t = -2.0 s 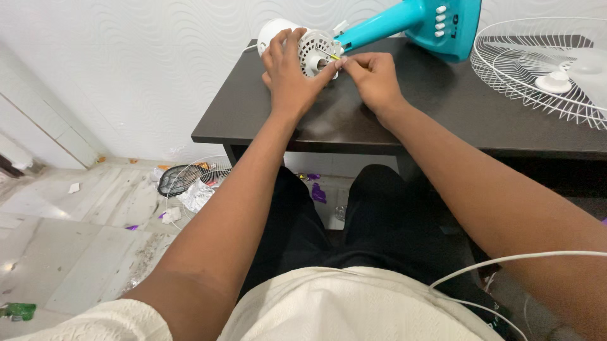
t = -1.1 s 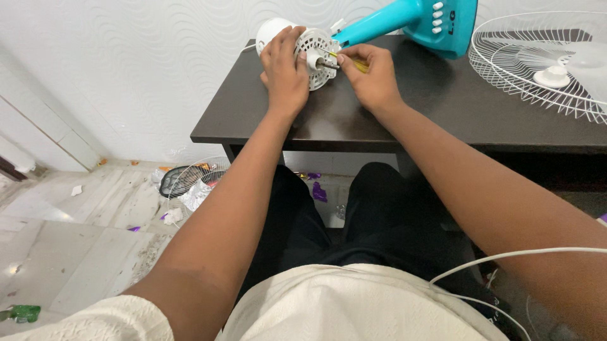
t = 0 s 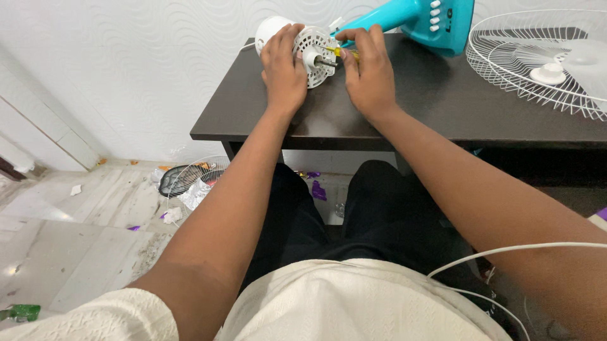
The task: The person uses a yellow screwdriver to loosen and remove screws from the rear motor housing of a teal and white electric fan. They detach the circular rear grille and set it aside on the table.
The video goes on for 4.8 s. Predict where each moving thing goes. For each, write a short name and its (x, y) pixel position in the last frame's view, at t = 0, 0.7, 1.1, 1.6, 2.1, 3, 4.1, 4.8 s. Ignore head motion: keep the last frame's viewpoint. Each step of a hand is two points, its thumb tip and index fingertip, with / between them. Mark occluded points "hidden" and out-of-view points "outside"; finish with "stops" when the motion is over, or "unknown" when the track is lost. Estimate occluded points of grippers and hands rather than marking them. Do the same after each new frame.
left hand: (299, 56)/(301, 28) (299, 56)/(300, 28) (298, 55)/(300, 25) (298, 56)/(298, 26) (299, 48)/(286, 18) (348, 40)/(342, 60) (348, 43)/(349, 60) (350, 42)/(344, 68)
right hand: (346, 52)/(343, 37) (341, 54)/(341, 47) (344, 44)/(345, 47) (346, 44)/(346, 46) (351, 44)/(350, 39) (353, 51)/(346, 27) (358, 49)/(363, 41) (365, 43)/(371, 52)

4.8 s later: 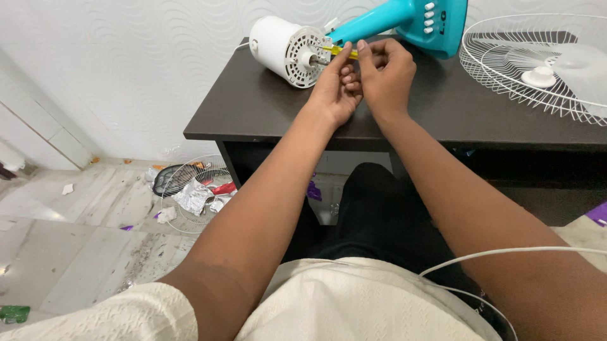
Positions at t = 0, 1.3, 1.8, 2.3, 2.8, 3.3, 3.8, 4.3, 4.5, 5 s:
left hand: (347, 43)/(341, 68) (342, 47)/(351, 55) stops
right hand: (361, 44)/(367, 52) (358, 44)/(363, 48) (360, 46)/(362, 49) (356, 46)/(366, 36) (358, 45)/(360, 46) (356, 51)/(361, 42) (357, 53)/(359, 47) (358, 55)/(358, 47) (358, 49)/(364, 41) (357, 51)/(362, 39)

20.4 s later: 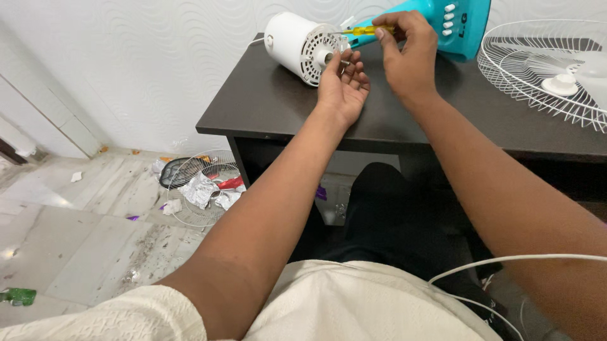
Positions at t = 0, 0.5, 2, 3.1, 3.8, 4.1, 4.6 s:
yellow screwdriver: (364, 30) (358, 25) (313, 72) (319, 58) (369, 46) (357, 47) (362, 56)
left hand: (337, 52)/(348, 54) (336, 52)/(347, 54) (319, 83)/(305, 73) (318, 58)/(305, 53) (357, 68)/(338, 34) (353, 74)/(347, 51) (351, 83)/(344, 58)
right hand: (380, 28)/(378, 21) (375, 20)/(371, 12) (329, 43)/(339, 41) (342, 32)/(347, 35) (371, 30)/(367, 16) (356, 51)/(359, 43) (354, 47)/(353, 47)

